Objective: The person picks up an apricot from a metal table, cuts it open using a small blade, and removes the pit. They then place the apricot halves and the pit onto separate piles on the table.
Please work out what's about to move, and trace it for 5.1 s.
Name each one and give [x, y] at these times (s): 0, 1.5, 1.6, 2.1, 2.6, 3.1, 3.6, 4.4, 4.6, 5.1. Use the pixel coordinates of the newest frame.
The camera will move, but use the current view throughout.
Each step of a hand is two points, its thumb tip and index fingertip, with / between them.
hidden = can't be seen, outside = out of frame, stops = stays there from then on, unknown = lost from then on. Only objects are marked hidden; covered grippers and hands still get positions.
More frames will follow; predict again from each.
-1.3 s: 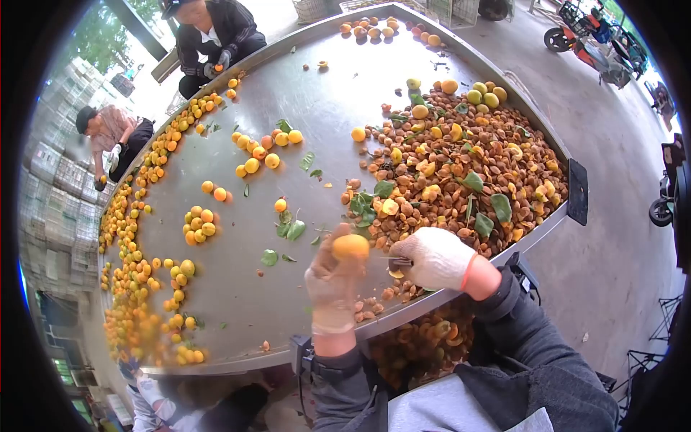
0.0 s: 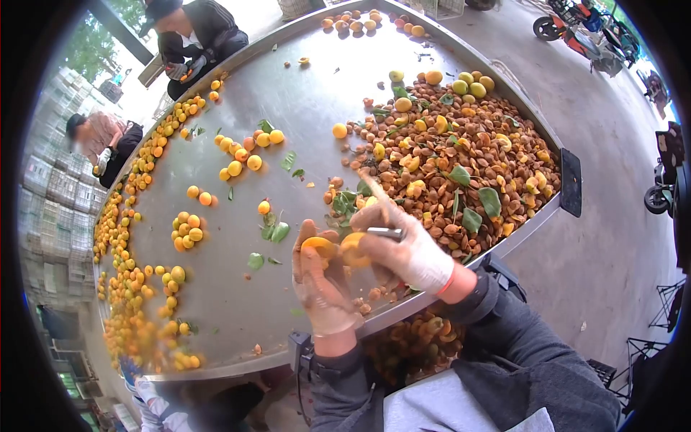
small curved knife with red handle: [387, 221] [440, 201] [446, 187] [435, 186] [354, 298] [358, 260] [356, 265] [433, 189] [433, 184] [427, 170]
sprig of green leaves: [274, 230] [274, 230] [274, 230] [274, 230] [274, 230] [274, 230] [274, 230] [274, 230] [274, 230] [380, 192]
left hand: [302, 248]/[312, 229] [396, 251]/[391, 236] [397, 248]/[386, 230] [402, 252]/[394, 231] [384, 254]/[374, 229] [324, 238]/[347, 222] [328, 239]/[340, 228] [263, 263]/[254, 251] [254, 226]/[239, 221] [381, 210]/[368, 183]
right hand: [360, 244]/[357, 229] [405, 203]/[397, 190] [410, 197]/[401, 183] [403, 196]/[397, 187] [358, 283]/[343, 273] [364, 267]/[365, 256] [352, 265]/[354, 256] [401, 198]/[402, 197] [404, 190]/[403, 190] [397, 178]/[396, 175]

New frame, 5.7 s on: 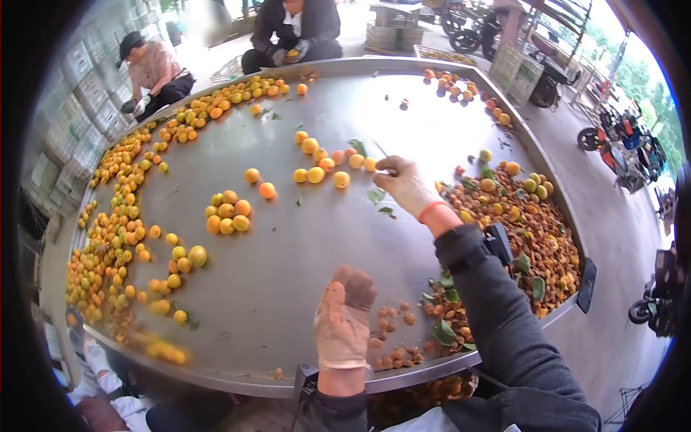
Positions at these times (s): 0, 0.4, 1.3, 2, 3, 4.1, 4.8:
small curved knife with red handle: [390, 165] [343, 181] [463, 313] [449, 310] [503, 319] [513, 285] [470, 306]
orange apricot: [341, 179] [332, 193] [447, 296] [452, 303] [449, 308] [452, 313] [437, 313]
left hand: [335, 284]/[345, 268] [319, 281]/[327, 266] [442, 300]/[445, 281] [463, 309]/[449, 283] [449, 315]/[446, 282] [454, 310]/[459, 301] [437, 307]/[433, 295]
right hand: [379, 179]/[381, 168] [338, 198]/[340, 183] [457, 323]/[448, 311] [444, 332]/[433, 332] [497, 335]/[484, 322] [516, 261]/[515, 249] [463, 305]/[459, 300]

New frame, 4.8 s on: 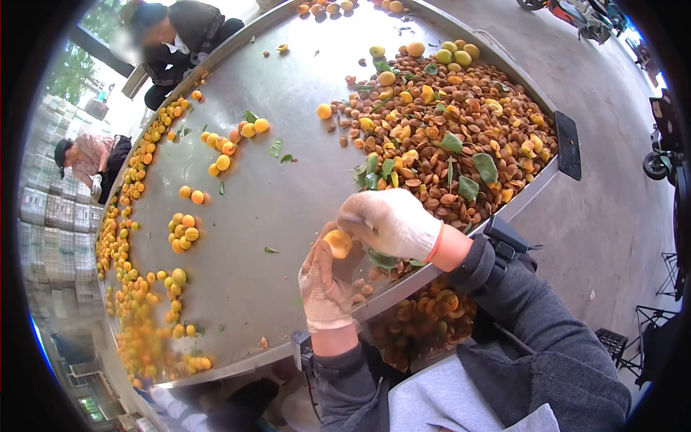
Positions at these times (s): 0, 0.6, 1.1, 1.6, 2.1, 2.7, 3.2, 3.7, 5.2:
small curved knife with red handle: [365, 225] [364, 201] [224, 181] [189, 237] [241, 234] [310, 266] [312, 262] [335, 222] [311, 156]
orange apricot: [338, 243] [353, 286] hidden hidden hidden hidden hidden hidden hidden
yellow-orange apricot: [191, 233] [191, 233] [191, 233] [193, 243] [232, 266] [274, 258] [293, 258] [321, 242] [322, 260]
left hand: [321, 241]/[330, 225] [330, 283]/[337, 256] [222, 271]/[225, 254] [193, 295]/[194, 282] [217, 277]/[221, 256] [254, 274]/[262, 245] [294, 262]/[274, 239] [341, 253]/[311, 224] [292, 242]/[311, 231]
right hand: [354, 227]/[348, 223] [350, 211]/[345, 202] [219, 197]/[220, 187] [194, 248]/[192, 238] [245, 274]/[238, 256] [309, 281]/[301, 271] [315, 297]/[317, 297] [319, 258]/[322, 231] [279, 186]/[268, 180]

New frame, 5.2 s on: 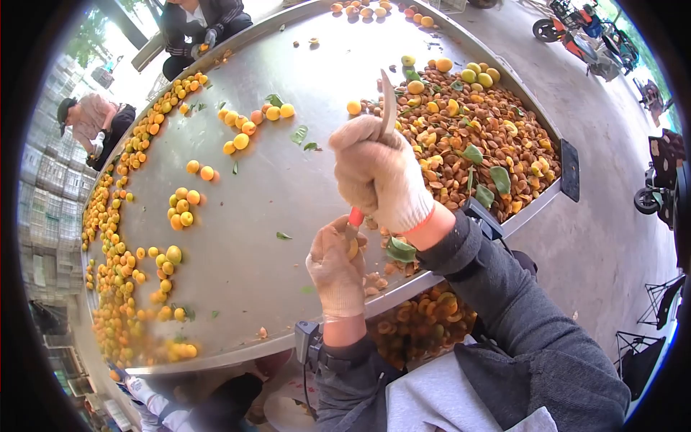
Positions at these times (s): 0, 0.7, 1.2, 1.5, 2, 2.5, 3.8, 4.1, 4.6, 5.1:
small curved knife with red handle: [384, 135] [388, 110] [281, 102] [275, 173] [342, 257] [347, 264] [407, 227] [407, 221] [434, 203] [402, 179]
orange apricot: [286, 110] [286, 110] [285, 110] [263, 183] [294, 240] [318, 257] [356, 244] [366, 237] [342, 231] [356, 236]
left hand: [328, 223]/[345, 215] [393, 321]/[405, 294] [279, 244]/[277, 224] [250, 233]/[262, 217] [285, 257]/[284, 228] [327, 269]/[306, 244] [327, 244]/[326, 218] [344, 236]/[355, 213] [317, 226]/[338, 212] [339, 225]/[358, 222]
right hand: [346, 158]/[336, 150] [357, 112]/[350, 104] [281, 114]/[284, 101] [270, 189]/[255, 169] [333, 264]/[318, 256] [348, 275]/[338, 266] [386, 258]/[378, 246] [388, 236]/[387, 223] [404, 234]/[392, 224] [360, 183]/[347, 170]

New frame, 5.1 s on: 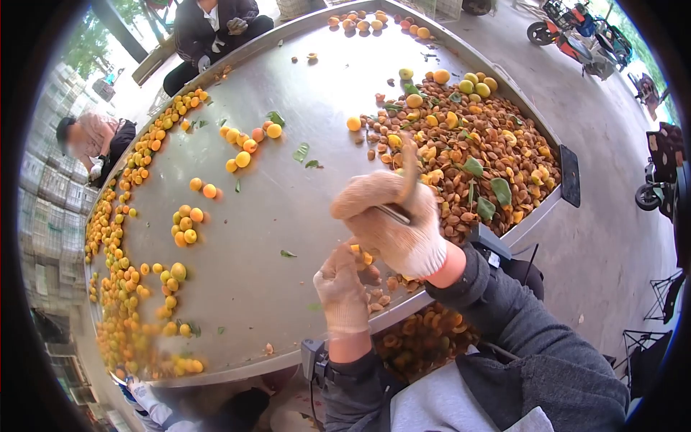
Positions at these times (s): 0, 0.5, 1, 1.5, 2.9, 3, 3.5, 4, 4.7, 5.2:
small curved knife with red handle: [404, 201] [401, 171] [364, 211] [398, 249] [340, 181] [345, 225] [382, 255] [374, 269] [376, 267] [431, 233]
orange apricot: [360, 254] [343, 235] [341, 231] [329, 249] hidden hidden hidden hidden hidden hidden
orange apricot: [353, 123] [353, 123] [353, 123] [353, 123] [330, 201] [334, 237] [321, 250] [329, 255] [352, 258] [339, 253]
left hand: [343, 244]/[361, 240] [332, 235]/[344, 227] [347, 239]/[332, 224] [315, 246]/[318, 230] [320, 242]/[317, 227] [328, 241]/[324, 221] [303, 257]/[315, 233] [317, 267]/[322, 236] [369, 260]/[346, 233] [360, 262]/[339, 229]
right hand: [363, 206]/[349, 194] [379, 157]/[377, 153] [351, 229]/[352, 223] [417, 275]/[407, 264] [341, 210]/[333, 196] [346, 245]/[330, 229] [369, 274]/[360, 266] [370, 291]/[355, 280] [371, 282]/[361, 278] [401, 271]/[393, 262]

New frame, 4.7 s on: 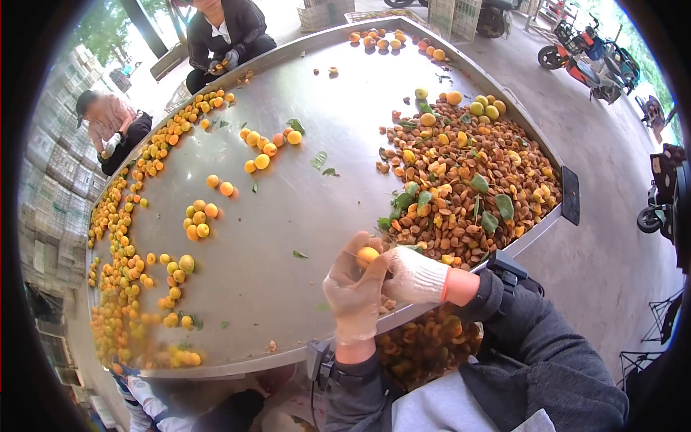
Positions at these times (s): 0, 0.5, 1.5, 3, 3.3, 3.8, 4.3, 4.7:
small curved knife with red handle: [387, 268] [440, 236] [399, 231] [383, 221] [365, 246] [352, 173] [253, 152] [268, 197]
orange apricot: [261, 161] [261, 161] [261, 161] [261, 161] [261, 161] [261, 161] [260, 162] [263, 207]
left hand: [383, 258]/[363, 232] [374, 260]/[357, 229] [374, 259]/[364, 237] [354, 240]/[346, 239] [330, 243]/[338, 238] [346, 296]/[365, 288] [302, 262]/[303, 245] [261, 254]/[273, 240]
right hand: [381, 282]/[372, 278] [413, 269]/[405, 261] [381, 235]/[372, 236] [366, 233]/[363, 223] [355, 256]/[355, 244] [320, 201]/[324, 190] [260, 169]/[261, 155] [265, 217]/[252, 198]

